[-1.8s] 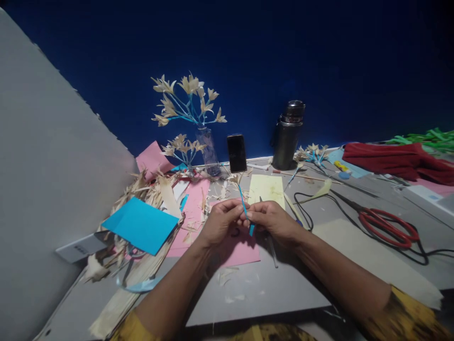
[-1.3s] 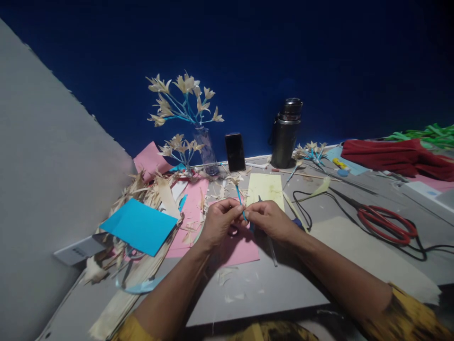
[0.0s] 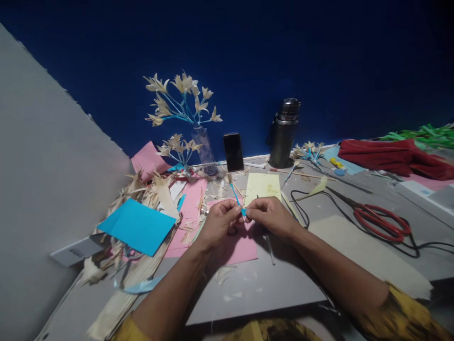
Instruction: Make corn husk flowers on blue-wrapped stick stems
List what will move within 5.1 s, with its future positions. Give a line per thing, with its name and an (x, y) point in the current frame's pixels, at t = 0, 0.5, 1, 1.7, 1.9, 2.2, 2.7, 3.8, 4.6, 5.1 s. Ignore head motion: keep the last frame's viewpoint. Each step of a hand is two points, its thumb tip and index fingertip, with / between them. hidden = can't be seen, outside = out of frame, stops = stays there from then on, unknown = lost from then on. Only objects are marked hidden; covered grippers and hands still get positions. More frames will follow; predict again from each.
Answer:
corn husk flower on blue stem: (233, 187) (233, 186) (227, 191) (222, 190) (221, 188) (225, 186) (239, 187) (226, 191) (223, 190) (220, 185)
blue paper strip: (244, 213) (247, 211) (245, 212) (244, 207) (243, 205) (247, 205) (253, 212) (244, 205) (245, 203) (246, 198)
blue hot glue gun: (290, 222) (290, 222) (290, 222) (290, 222) (290, 222) (269, 220) (290, 193) (277, 211) (285, 210) (269, 211)
left hand: (247, 205)/(240, 214) (246, 205)/(241, 213) (243, 204)/(236, 214) (236, 203)/(228, 210) (235, 202)/(228, 209) (239, 197)/(240, 199) (244, 201)/(242, 209) (240, 200)/(235, 208) (237, 199)/(234, 207) (235, 194)/(229, 204)
right hand: (246, 213)/(245, 220) (245, 215)/(248, 221) (250, 208)/(252, 214) (324, 220)/(322, 227) (313, 211)/(310, 215) (277, 230)/(278, 218) (293, 201)/(287, 198) (277, 221)/(273, 229) (286, 217)/(284, 223) (276, 217)/(274, 212)

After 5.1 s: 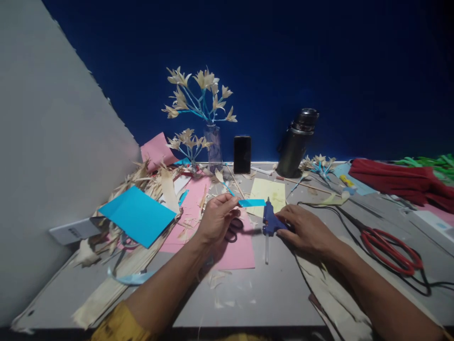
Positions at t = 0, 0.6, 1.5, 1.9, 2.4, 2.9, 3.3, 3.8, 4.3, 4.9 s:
corn husk flower on blue stem: (226, 186) (228, 189) (225, 188) (229, 188) (228, 192) (229, 196) (228, 197) stops
blue paper strip: (251, 203) (255, 209) (237, 217) (243, 220) (261, 208) (263, 214) (259, 219) (255, 212) (257, 217) (253, 221)
blue hot glue gun: (272, 220) (266, 203) stops
left hand: (241, 197)/(233, 206) (244, 203)/(238, 210) (240, 200)/(239, 207) (244, 202)/(240, 209) (247, 204)/(244, 208) (250, 208)/(244, 217) (247, 208)/(242, 216) (245, 207)/(237, 215) stops
right hand: (279, 227)/(277, 222) (251, 209)/(251, 216) (255, 216)/(254, 222) (254, 219)/(251, 216) (251, 216)/(252, 215) (257, 214)/(258, 224) (253, 218)/(250, 223) (251, 220)/(253, 223) (253, 219)/(252, 224) (253, 223)/(249, 227)

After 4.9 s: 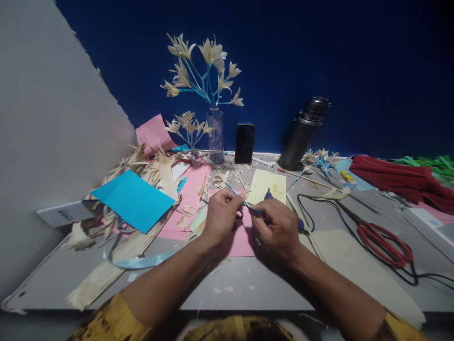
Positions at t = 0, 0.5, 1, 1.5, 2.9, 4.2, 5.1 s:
corn husk flower on blue stem: (227, 185) (228, 183) (229, 185) (233, 185) (214, 164) (190, 152) (197, 153)
blue paper strip: (255, 210) (261, 200) (258, 205) (259, 204) (233, 183) (226, 177) (233, 182)
small black-handled scissors: (234, 221) (234, 221) (234, 221) hidden (228, 218) (240, 207) (242, 208)
left hand: (247, 195)/(237, 205) (251, 193)/(246, 199) (249, 196)/(240, 205) (253, 201)/(247, 212) (228, 181)/(222, 183) (207, 165)/(208, 166) (217, 169)/(218, 171)
right hand: (256, 212)/(251, 217) (256, 204)/(259, 211) (257, 209)/(260, 217) (255, 209)/(256, 215) (236, 222)/(239, 219) (242, 229)/(241, 222) (243, 221)/(246, 226)

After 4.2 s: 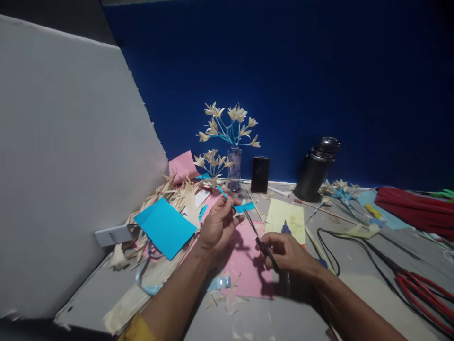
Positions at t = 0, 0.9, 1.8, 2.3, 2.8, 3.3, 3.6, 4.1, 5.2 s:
corn husk flower on blue stem: (218, 188) (224, 190) (215, 186) (252, 195) (278, 222) (282, 223) (281, 221) (268, 208) (275, 224)
blue paper strip: (245, 207) (252, 213) hidden hidden (229, 232) stops
small black-handled scissors: (260, 241) (262, 242) (254, 248) (251, 254) (255, 258) stops
corn husk flower on blue stem: (320, 207) (320, 207) (320, 207) (320, 207) (320, 207) (320, 207) (320, 207) (320, 207) (273, 193)
left hand: (231, 199)/(231, 200) (241, 205)/(240, 205) (234, 199)/(232, 201) (254, 214)/(251, 218) (271, 235)/(269, 239) (272, 238)/(270, 241) (273, 236)/(269, 240) (267, 228)/(262, 231) (268, 227)/(262, 227)
right hand: (262, 264)/(261, 256) (265, 257)/(267, 262) (257, 260)/(269, 264) (258, 270)/(263, 266) (268, 229)/(269, 230) (271, 230)/(273, 236) (273, 228)/(278, 235) (285, 215)/(282, 218) (279, 222)/(278, 226)

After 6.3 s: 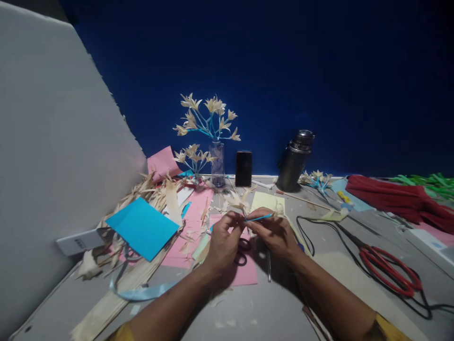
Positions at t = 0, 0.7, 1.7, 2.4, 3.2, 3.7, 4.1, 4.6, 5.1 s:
corn husk flower on blue stem: (240, 203) (241, 205) (246, 197) (250, 200) (253, 199) (258, 195) (260, 197) (256, 198) (265, 196)
corn husk flower on blue stem: (263, 210) (266, 209) (262, 202) (268, 204) (267, 202) (272, 202) (273, 202) (269, 201) (274, 201)

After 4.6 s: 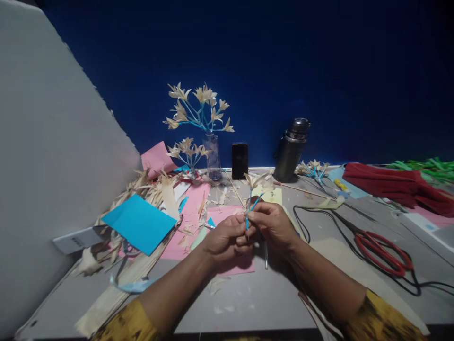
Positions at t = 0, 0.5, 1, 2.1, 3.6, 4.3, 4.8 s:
corn husk flower on blue stem: (250, 189) (259, 188) (261, 185) (252, 189) (237, 209) (226, 197) (228, 186)
corn husk flower on blue stem: (262, 192) (268, 192) (271, 189) (262, 189) (264, 198) (246, 208) (247, 178)
left hand: (252, 223)/(249, 229) (250, 217)/(249, 216) (245, 212)/(244, 207) (249, 215)/(249, 223) (244, 212)/(241, 213) (240, 208)/(233, 213) (242, 209)/(240, 207)
right hand: (247, 212)/(251, 219) (249, 205)/(254, 213) (251, 205)/(254, 211) (246, 210)/(250, 214) (243, 214)/(241, 219) (242, 215)/(242, 219) (247, 208)/(243, 212)

